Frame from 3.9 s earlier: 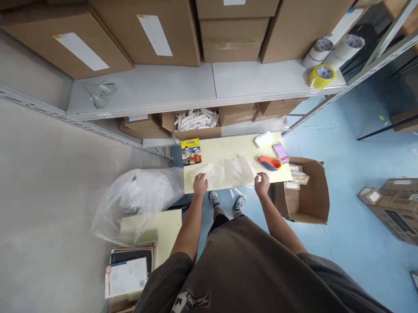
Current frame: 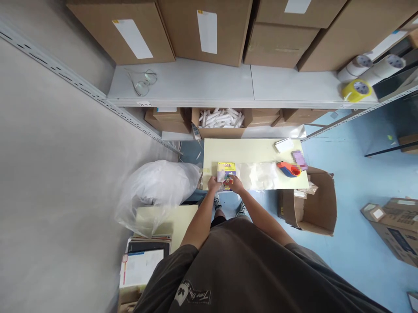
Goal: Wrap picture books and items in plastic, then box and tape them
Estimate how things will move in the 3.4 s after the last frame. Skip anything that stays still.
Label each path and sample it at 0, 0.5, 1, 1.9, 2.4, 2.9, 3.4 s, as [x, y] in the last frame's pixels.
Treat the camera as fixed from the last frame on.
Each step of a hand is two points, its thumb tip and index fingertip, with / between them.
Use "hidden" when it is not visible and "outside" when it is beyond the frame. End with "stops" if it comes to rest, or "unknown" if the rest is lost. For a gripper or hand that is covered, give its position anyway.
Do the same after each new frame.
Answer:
clear plastic wrapping sheet: [251, 176] [254, 176] [255, 174] [247, 173] stops
yellow picture book: [227, 175] [232, 172] [242, 175] [234, 173] [238, 167] [244, 169] [243, 169]
left hand: [222, 183]/[218, 179] [236, 182]/[232, 178] [237, 181]/[237, 180] [228, 177]/[227, 173] [239, 175]/[237, 168] [239, 178]/[238, 172] [237, 178]/[235, 176]
right hand: [227, 183]/[227, 176] [229, 175]/[230, 174] [248, 172]/[248, 172] [244, 173]/[241, 173] [249, 168]/[245, 167] [250, 173]/[249, 173] [245, 176]/[244, 172]

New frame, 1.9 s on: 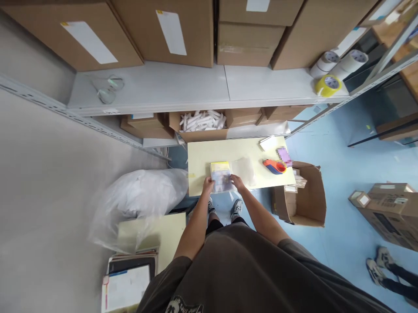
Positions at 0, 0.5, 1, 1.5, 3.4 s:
clear plastic wrapping sheet: [233, 175] [232, 170] [235, 171] [232, 172] [192, 153]
yellow picture book: [221, 177] [223, 170] [231, 171] [229, 171] [190, 153]
left hand: [215, 181]/[214, 177] [225, 178]/[222, 170] [226, 181]/[225, 175] [224, 180]/[223, 179] [190, 159]/[185, 153]
right hand: [230, 175]/[228, 175] [234, 170]/[231, 170] [236, 175]/[235, 175] [232, 178]/[231, 175] [204, 155]/[206, 150]

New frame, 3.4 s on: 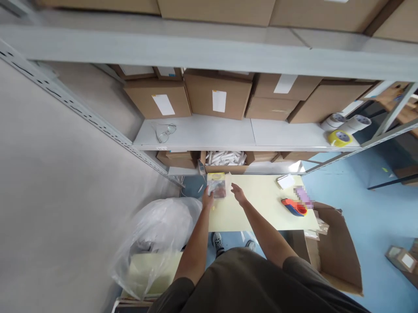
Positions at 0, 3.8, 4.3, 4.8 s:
clear plastic wrapping sheet: [218, 185] [229, 193] stops
yellow picture book: [216, 185] [225, 203] stops
left hand: [214, 190]/[210, 184] outside outside outside
right hand: [229, 188]/[229, 183] outside outside outside

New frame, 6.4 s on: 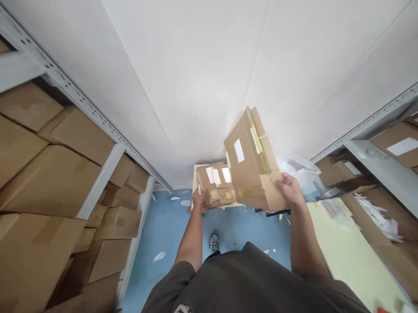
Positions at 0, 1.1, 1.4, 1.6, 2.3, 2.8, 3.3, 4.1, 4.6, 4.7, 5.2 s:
cardboard box with yellow tape and white labels: [251, 163] [267, 145] [325, 163] [383, 199] [393, 221] [410, 243] outside [406, 251] [410, 256] [412, 257] [400, 254]
stack of flattened cardboard boxes: [214, 183] [239, 190] [239, 190] [239, 190] hidden hidden hidden hidden hidden hidden hidden
left hand: [208, 189]/[201, 186] [228, 175]/[223, 163] [274, 178]/[269, 164] [319, 194]/[315, 180] [390, 205]/[398, 205] [412, 258]/[414, 252] unknown
right hand: [271, 179]/[272, 178] [308, 188]/[310, 175] [366, 221]/[368, 207] [417, 270]/outside [376, 265]/[380, 262] [380, 265]/[401, 269] outside outside outside outside outside

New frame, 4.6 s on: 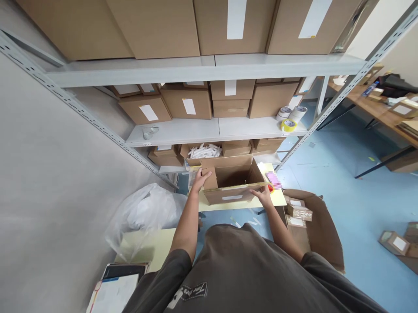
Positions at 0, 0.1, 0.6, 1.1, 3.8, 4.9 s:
cardboard box with yellow tape and white labels: [231, 180] [231, 179] [230, 182] [230, 184] [226, 185] [238, 188]
orange and blue tape dispenser: [270, 187] [270, 187] [270, 187] [270, 187] [270, 187] [267, 176]
left hand: [212, 172]/[208, 167] [212, 172]/[208, 167] [211, 169]/[207, 165] [207, 174]/[207, 172] [213, 177]/[208, 169] [219, 181]/[210, 175]
right hand: [250, 191]/[254, 178] [251, 190]/[256, 177] [251, 187]/[251, 179] [253, 183]/[254, 177] [251, 181]/[252, 179] [267, 181]/[268, 178]

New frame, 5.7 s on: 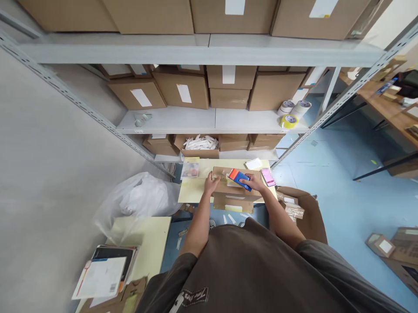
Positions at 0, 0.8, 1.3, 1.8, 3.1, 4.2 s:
cardboard box with yellow tape and white labels: [234, 190] [234, 191] [234, 191] [232, 189] [240, 184] [240, 183]
orange and blue tape dispenser: [240, 179] [238, 178] [229, 176] [228, 175] hidden [265, 190]
left hand: [219, 176]/[212, 170] [218, 171]/[218, 175] [207, 176]/[207, 180] [214, 182]/[211, 172] [217, 186]/[215, 170] [217, 177]/[213, 169]
right hand: [239, 181]/[245, 182] [236, 180]/[244, 181] [227, 179]/[234, 179] [225, 178]/[233, 179] unknown

